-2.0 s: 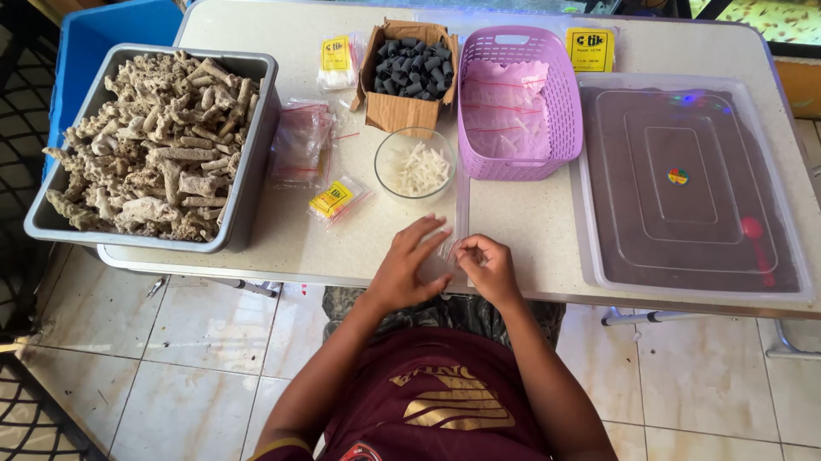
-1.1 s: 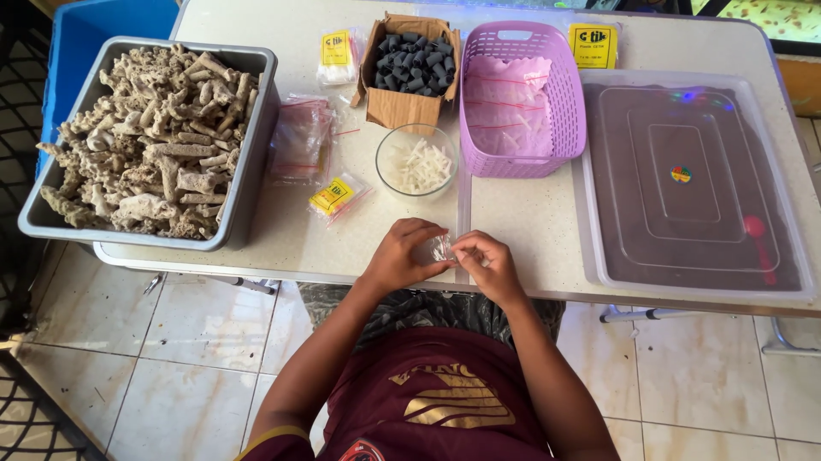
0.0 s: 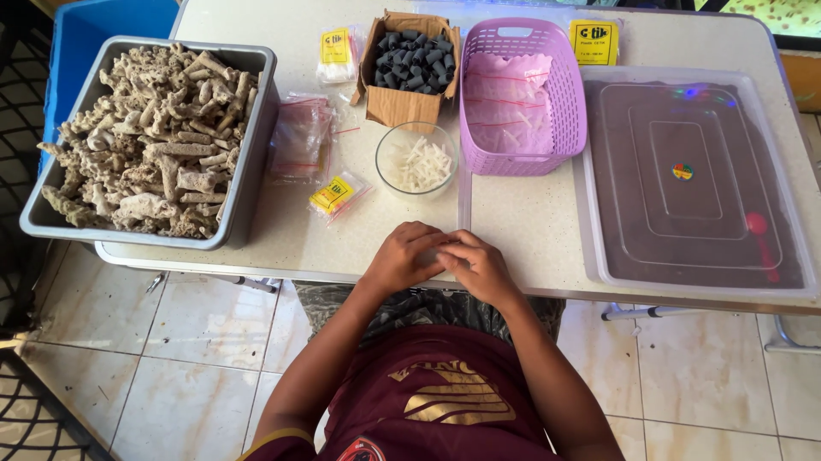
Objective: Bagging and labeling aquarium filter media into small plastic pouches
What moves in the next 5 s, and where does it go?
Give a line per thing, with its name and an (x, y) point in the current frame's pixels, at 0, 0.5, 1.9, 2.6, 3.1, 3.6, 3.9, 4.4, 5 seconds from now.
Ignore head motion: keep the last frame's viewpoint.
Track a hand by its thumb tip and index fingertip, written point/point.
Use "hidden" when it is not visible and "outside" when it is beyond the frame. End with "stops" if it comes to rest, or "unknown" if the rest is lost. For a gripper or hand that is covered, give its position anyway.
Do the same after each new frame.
small clear zip pouch: (430, 255) (437, 235) (427, 237) (411, 229) (412, 230) (422, 237) (420, 241) (419, 238) (419, 233)
small white filter media stick: hidden hidden hidden hidden (439, 197) (439, 232) (431, 237) (424, 237) (420, 233)
left hand: (450, 259)/(450, 238) (439, 246)/(436, 219) (437, 252)/(434, 224) (429, 242)/(420, 213) (428, 239)/(420, 212) (431, 248)/(426, 220) (433, 250)/(429, 227) (431, 255)/(430, 224) (425, 249)/(428, 213)
right hand: (439, 257)/(434, 249) (455, 241)/(449, 255) (463, 231)/(459, 223) (426, 169)/(429, 170) (438, 199)/(437, 195) (438, 233)/(437, 231) (435, 235)/(435, 235) (429, 241)/(428, 239) (432, 234)/(428, 232)

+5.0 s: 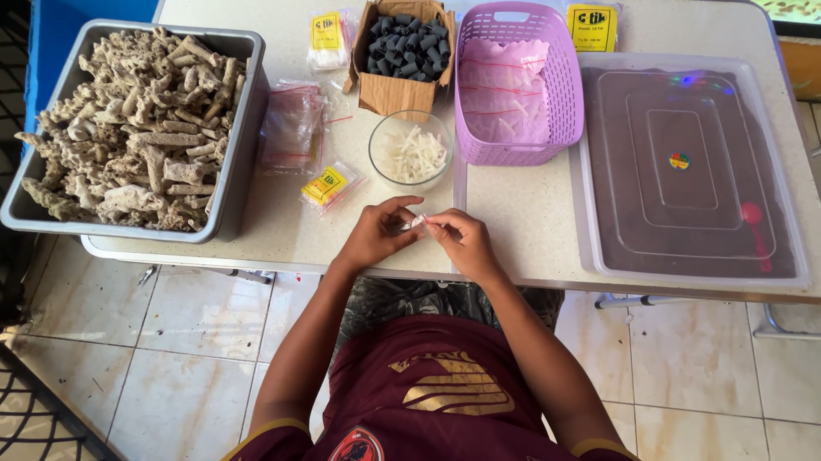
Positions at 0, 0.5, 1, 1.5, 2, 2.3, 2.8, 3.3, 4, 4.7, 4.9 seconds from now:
left hand: (420, 239)/(424, 202) (419, 237)/(422, 203) (421, 232)/(423, 214) (420, 229)/(420, 220) (419, 219)/(418, 210) (416, 222)/(417, 213) (416, 229)/(419, 218) (419, 230)/(421, 220) (414, 231)/(419, 221) stops

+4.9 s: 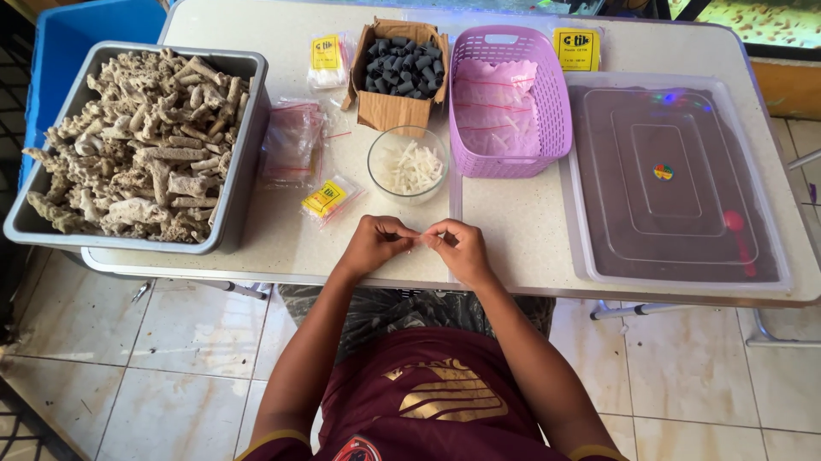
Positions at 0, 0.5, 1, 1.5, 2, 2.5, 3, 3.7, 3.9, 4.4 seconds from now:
small clear zip pouch: (418, 239) (416, 235) (416, 232) (475, 202) (518, 114) (506, 133) (513, 117) hidden hidden hidden
small white filter media stick: hidden (409, 244) (409, 241) (474, 208) hidden hidden hidden hidden hidden hidden
left hand: (414, 247)/(420, 237) (419, 241)/(421, 231) (416, 233)/(415, 227) (414, 226)/(414, 222) (418, 221)/(417, 214) (413, 219)/(413, 213) (414, 216)/(414, 212) (417, 220)/(418, 217) (415, 217)/(414, 216) (352, 209)/(354, 207)
right hand: (423, 236)/(424, 232) (425, 233)/(424, 230) (431, 228)/(430, 224) (491, 202)/(489, 193) (541, 111)/(536, 109) (522, 127)/(514, 130) (525, 117)/(514, 116) (434, 227)/(432, 220) (431, 215)/(432, 207) (426, 224)/(426, 217)

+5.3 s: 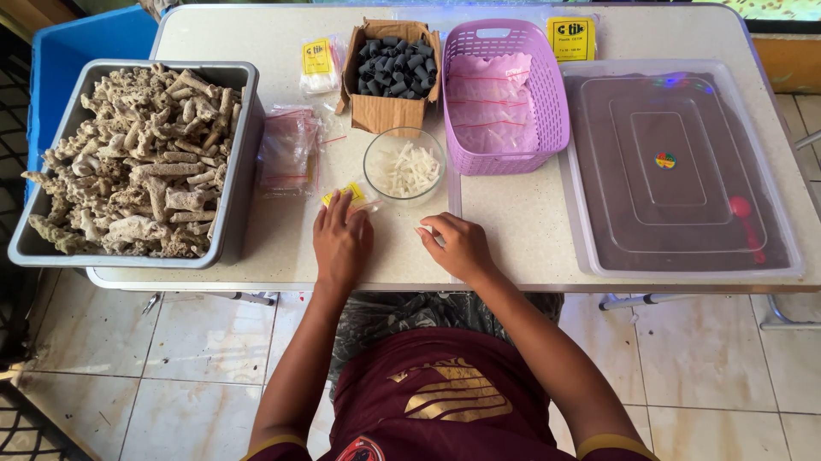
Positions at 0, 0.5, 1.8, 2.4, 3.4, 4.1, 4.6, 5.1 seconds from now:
left hand: (363, 217)/(367, 216) (442, 258)/(439, 244) (427, 251)/(427, 243) (424, 247)/(425, 242) (428, 247)/(425, 242) (425, 226)/(422, 212) (424, 230)/(418, 214) (433, 230)/(423, 218)
right hand: (422, 231)/(422, 226) (390, 295)/(384, 272) (385, 317)/(390, 287) (387, 314)/(391, 272) (387, 303)/(391, 278) (429, 236)/(438, 229) (430, 235)/(425, 226) (440, 230)/(438, 231)

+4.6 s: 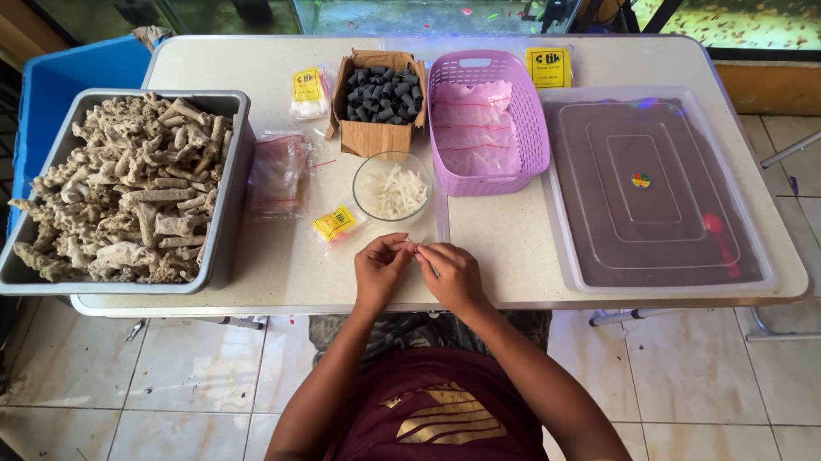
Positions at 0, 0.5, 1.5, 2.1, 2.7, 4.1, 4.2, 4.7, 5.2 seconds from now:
left hand: (412, 250)/(407, 235) (421, 250)/(411, 239) (416, 256)/(413, 258) (419, 262)/(414, 265) (429, 274)/(426, 243) (401, 248)/(398, 243) (401, 248)/(400, 239) (412, 260)/(402, 232) (420, 269)/(406, 239)
right hand: (419, 255)/(413, 247) (429, 250)/(426, 251) (426, 258)/(421, 255) (434, 254)/(434, 255) (424, 262)/(427, 256) stops

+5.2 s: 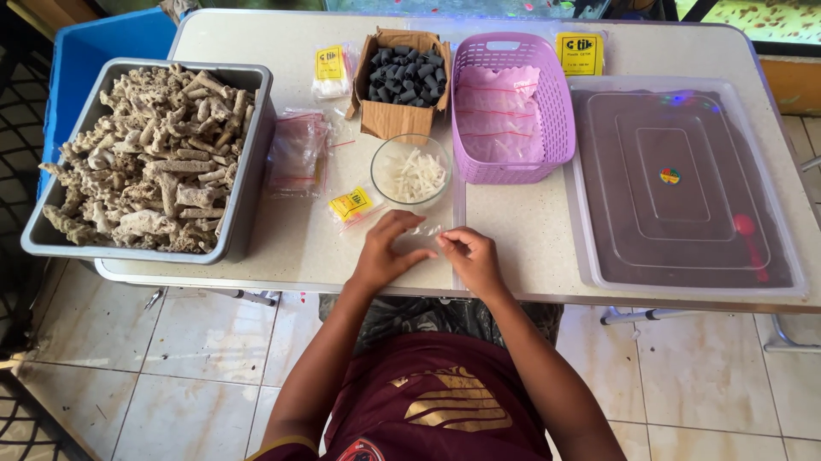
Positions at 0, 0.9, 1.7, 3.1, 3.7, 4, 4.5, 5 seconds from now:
small white filter media stick: hidden (431, 175) (430, 179) (430, 246) (432, 243) (430, 243) stops
left hand: (436, 253)/(423, 222) (434, 248)/(429, 223) (434, 249)/(427, 222) (438, 259)/(436, 231) stops
right hand: (437, 240)/(438, 239) (429, 178)/(426, 177) (428, 180)/(428, 180) (440, 240)/(440, 237) (430, 250)/(440, 232) (432, 251)/(435, 248) (437, 246)/(437, 248) (437, 245)/(436, 239)

